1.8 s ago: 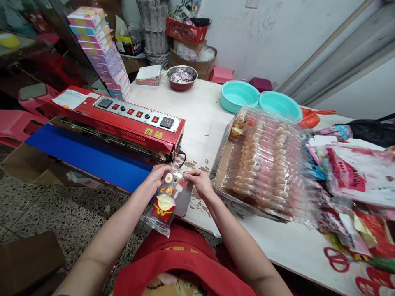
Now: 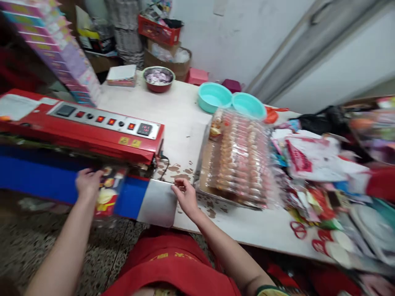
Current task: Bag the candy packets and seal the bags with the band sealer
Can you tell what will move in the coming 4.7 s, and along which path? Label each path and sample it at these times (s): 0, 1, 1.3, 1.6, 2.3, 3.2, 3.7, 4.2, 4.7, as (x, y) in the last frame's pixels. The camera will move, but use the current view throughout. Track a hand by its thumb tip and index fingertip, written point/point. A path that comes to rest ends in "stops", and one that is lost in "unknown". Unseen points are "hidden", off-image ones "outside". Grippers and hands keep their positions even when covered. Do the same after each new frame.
clear bag of fries-shaped candy: (108, 196) (16, 191) outside hidden hidden hidden hidden hidden hidden
clear bag of fries-shaped candy: hidden (259, 193) (204, 205) (179, 209) (163, 214) (129, 195) (58, 190) hidden hidden
left hand: (106, 170)/(94, 170) (254, 173)/(245, 165) (204, 165)/(197, 160) (180, 193)/(172, 171) (159, 178)/(157, 174) (127, 172)/(120, 172) outside (201, 197)/(199, 189) (240, 186)/(237, 183)
right hand: (174, 185)/(175, 182) (274, 178)/(272, 179) (219, 167)/(219, 166) (189, 172)/(192, 173) (169, 180)/(173, 179) (159, 167)/(165, 165) unknown

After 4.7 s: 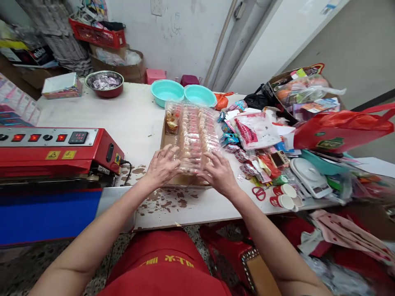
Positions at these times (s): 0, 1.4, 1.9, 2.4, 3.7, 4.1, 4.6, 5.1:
clear bag of fries-shaped candy: (188, 167) (56, 220) outside hidden hidden hidden hidden hidden
clear bag of fries-shaped candy: hidden hidden hidden (188, 168) (117, 213) (109, 212) (112, 213) (108, 218)
left hand: (180, 169)/(179, 166) (56, 192)/(46, 195) (103, 195)/(103, 190) (182, 178)/(188, 177) (117, 188)/(110, 180) (109, 184)/(103, 181) (117, 199)/(110, 187) (104, 180)/(104, 182)
right hand: (199, 173)/(202, 171) (115, 158)/(123, 154) (177, 124)/(178, 123) (196, 181)/(195, 176) (123, 173)/(131, 173) (117, 176)/(124, 176) (117, 176)/(125, 176) (112, 182)/(120, 179)

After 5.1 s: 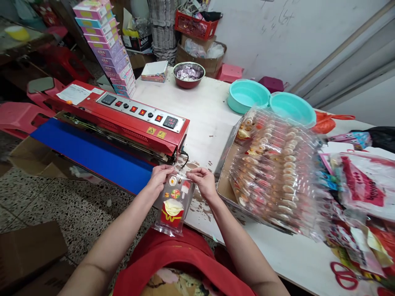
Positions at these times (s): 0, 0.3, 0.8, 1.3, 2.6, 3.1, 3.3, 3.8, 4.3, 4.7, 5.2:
clear bag of fries-shaped candy: (173, 203) (167, 198) hidden hidden hidden hidden hidden hidden hidden hidden hidden
stack of bagged candy packets: hidden hidden hidden (271, 173) (267, 157) (264, 159) (257, 169) (265, 164) (261, 155) stops
clear bag of fries-shaped candy: hidden hidden hidden hidden hidden hidden hidden (267, 189) (301, 204) (257, 237) (171, 200)
left hand: (177, 166)/(174, 167) (170, 162)/(167, 163) unknown
right hand: (187, 174)/(190, 172) (183, 165)/(188, 165) (189, 171)/(191, 168) (275, 243)/(271, 240) (256, 170)/(272, 171) (254, 166)/(268, 164) (247, 174)/(262, 170) (257, 185)/(263, 171) (279, 191)/(281, 191) (251, 180)/(249, 179) (185, 169)/(190, 167)

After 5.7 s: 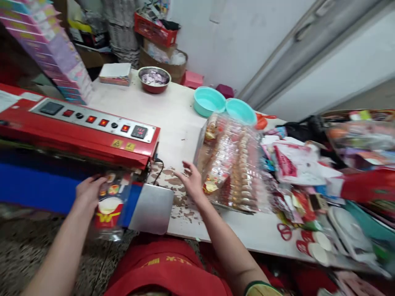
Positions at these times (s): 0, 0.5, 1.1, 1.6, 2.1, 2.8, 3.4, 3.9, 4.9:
clear bag of fries-shaped candy: (111, 207) (64, 192) (64, 192) (64, 192) hidden hidden hidden hidden hidden
clear bag of fries-shaped candy: (212, 183) (222, 179) (180, 215) (132, 215) (90, 198) (0, 196) (0, 196) hidden hidden
clear bag of fries-shaped candy: hidden hidden hidden (210, 178) (218, 174) (214, 215) (177, 241) (131, 229) outside
left hand: (112, 173)/(105, 174) (151, 190)/(148, 184) (178, 176)/(177, 177) (139, 179)/(136, 178) (103, 172)/(81, 167) (203, 193)/(192, 158) (169, 196)/(159, 178) (152, 177)/(149, 178) (132, 183)/(123, 176)
right hand: (178, 171)/(184, 161) (229, 174)/(231, 176) (192, 187)/(191, 184) (150, 176)/(156, 173) (228, 165)/(233, 159) (219, 171)/(217, 170) (182, 187)/(183, 187) (163, 185)/(166, 183) (234, 161)/(239, 159)

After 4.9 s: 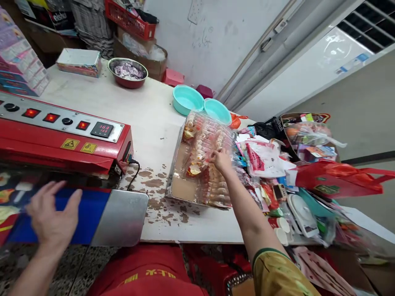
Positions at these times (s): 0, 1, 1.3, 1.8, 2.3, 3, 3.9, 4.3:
clear bag of fries-shaped candy: (196, 167) (119, 229) (105, 235) (79, 223) outside outside hidden hidden
clear bag of fries-shaped candy: hidden (185, 165) (185, 165) (185, 165) (197, 161) (131, 231) (57, 225) outside
left hand: (87, 192)/(75, 185) (127, 183)/(129, 183) (118, 178)/(117, 183) (84, 188)/(79, 187) (87, 195)/(81, 189) (147, 174)/(148, 170) (61, 186)/(47, 188) (93, 190)/(84, 184)
right hand: (208, 159)/(212, 156) (140, 189)/(143, 186) (128, 189)/(134, 186) (114, 175)/(123, 172) (210, 154)/(213, 150) (166, 183)/(167, 179) (145, 163)/(152, 159) (209, 150)/(211, 147)

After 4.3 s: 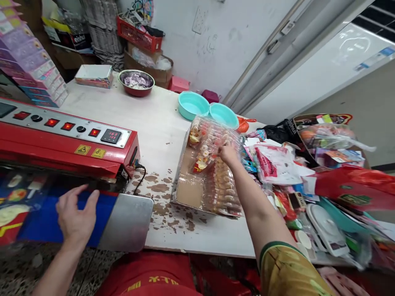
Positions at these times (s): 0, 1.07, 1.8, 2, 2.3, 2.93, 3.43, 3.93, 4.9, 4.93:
clear bag of fries-shaped candy: (202, 162) (111, 241) (45, 212) (28, 205) (28, 205) (28, 205) hidden hidden hidden hidden
clear bag of fries-shaped candy: hidden (201, 159) (201, 159) (203, 157) (204, 147) (119, 233) (91, 225) outside stops
clear bag of fries-shaped candy: hidden hidden hidden hidden hidden (197, 151) (197, 151) (203, 146) (118, 224) (117, 226)
left hand: (102, 192)/(95, 186) (119, 183)/(120, 190) unknown
right hand: (216, 154)/(218, 152) (135, 194)/(141, 188) (203, 150)/(210, 141) (216, 148)/(218, 146) (211, 144)/(213, 145) (138, 189)/(142, 187) (119, 180)/(129, 178) (205, 131)/(206, 130) (155, 186)/(152, 188) (151, 191)/(148, 192)

